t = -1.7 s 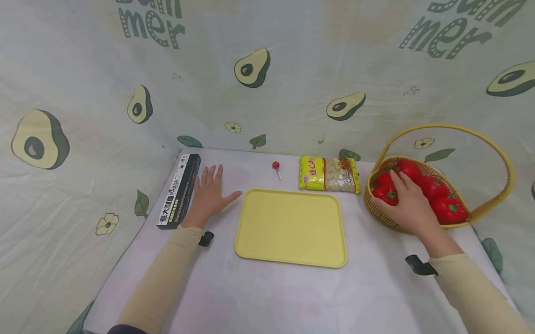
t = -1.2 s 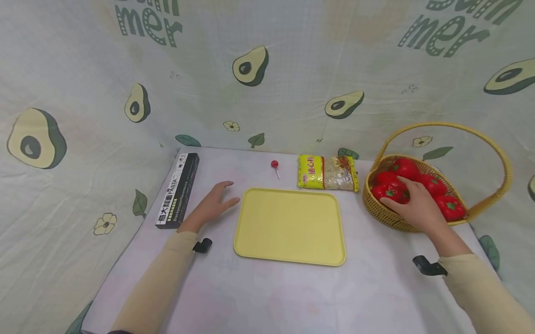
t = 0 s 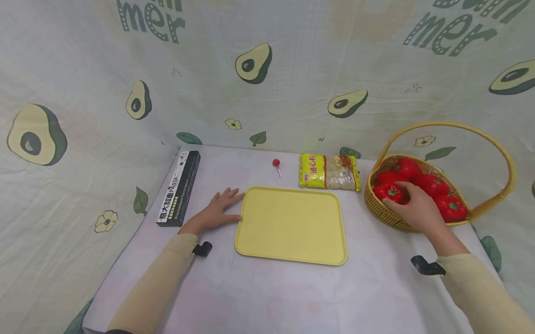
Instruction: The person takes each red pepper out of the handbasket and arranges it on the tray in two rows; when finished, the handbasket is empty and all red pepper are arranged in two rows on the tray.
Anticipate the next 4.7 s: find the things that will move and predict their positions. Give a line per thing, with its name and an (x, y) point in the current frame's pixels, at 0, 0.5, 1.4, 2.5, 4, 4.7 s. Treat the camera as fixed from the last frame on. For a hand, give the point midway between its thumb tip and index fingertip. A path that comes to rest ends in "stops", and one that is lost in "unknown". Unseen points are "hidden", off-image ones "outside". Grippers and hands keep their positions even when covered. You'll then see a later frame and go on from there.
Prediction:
red bell pepper: (390, 194) (389, 191) (391, 188) (363, 198) (303, 206) (285, 198)
right hand: (396, 194) (397, 188) (400, 184) (368, 197) (304, 204) (285, 198)

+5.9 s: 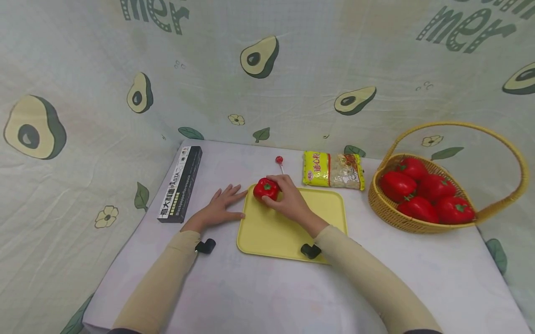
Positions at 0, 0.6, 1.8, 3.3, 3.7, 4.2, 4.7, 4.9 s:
right hand: (265, 188) (265, 188) (283, 193) (352, 195) (382, 196) (407, 196) (418, 203) (419, 203)

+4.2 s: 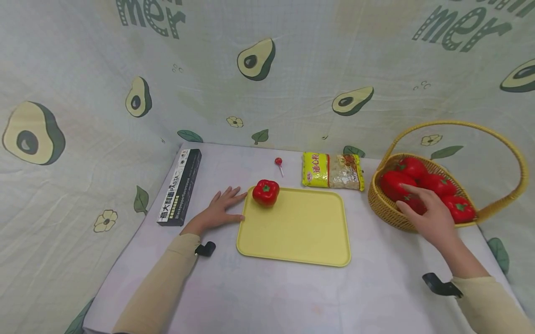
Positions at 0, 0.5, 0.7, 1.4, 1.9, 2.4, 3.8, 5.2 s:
right hand: (406, 196) (418, 203) (419, 203) (418, 208) (421, 209) (426, 211) (415, 203) (423, 196)

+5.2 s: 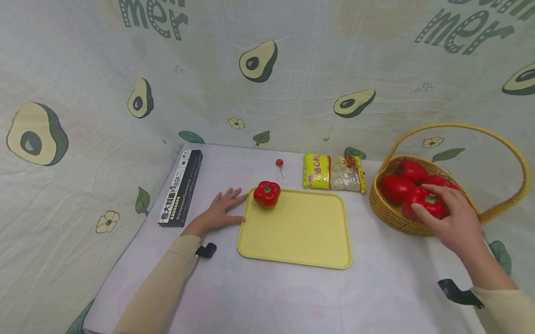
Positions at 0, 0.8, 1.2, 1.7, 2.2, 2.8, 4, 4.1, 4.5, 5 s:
red bell pepper: (424, 204) (395, 209) (379, 211) (360, 211) (343, 211) (326, 207) (305, 198) stops
right hand: (425, 198) (398, 205) (380, 208) (360, 209) (341, 207) (323, 204) (303, 195) stops

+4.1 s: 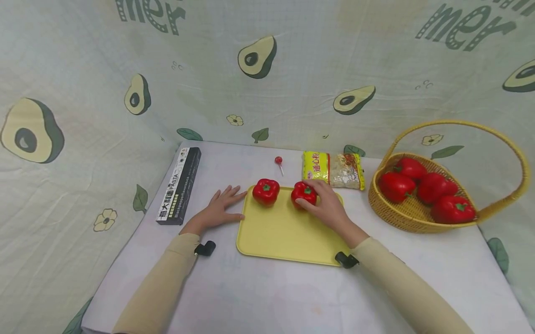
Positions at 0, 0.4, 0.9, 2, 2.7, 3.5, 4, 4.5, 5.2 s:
right hand: (301, 192) (303, 190) (305, 191) (318, 195) (343, 198) (396, 197) (432, 197) (458, 200) (458, 201)

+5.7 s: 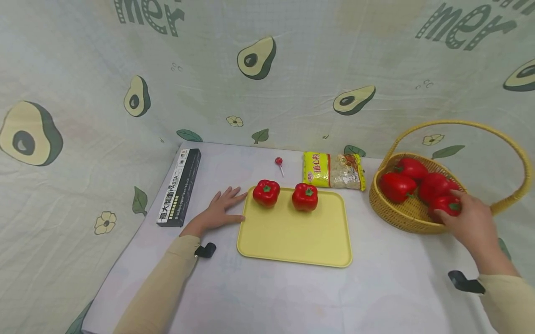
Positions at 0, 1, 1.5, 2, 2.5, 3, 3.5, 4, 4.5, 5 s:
red bell pepper: (446, 208) (439, 208) (436, 206) (432, 203) (424, 201) (413, 203) (397, 207) (379, 209) (362, 205) (346, 200)
right hand: (455, 204) (447, 202) (443, 199) (438, 197) (429, 194) (418, 197) (398, 204) (381, 207) (363, 202) (348, 196)

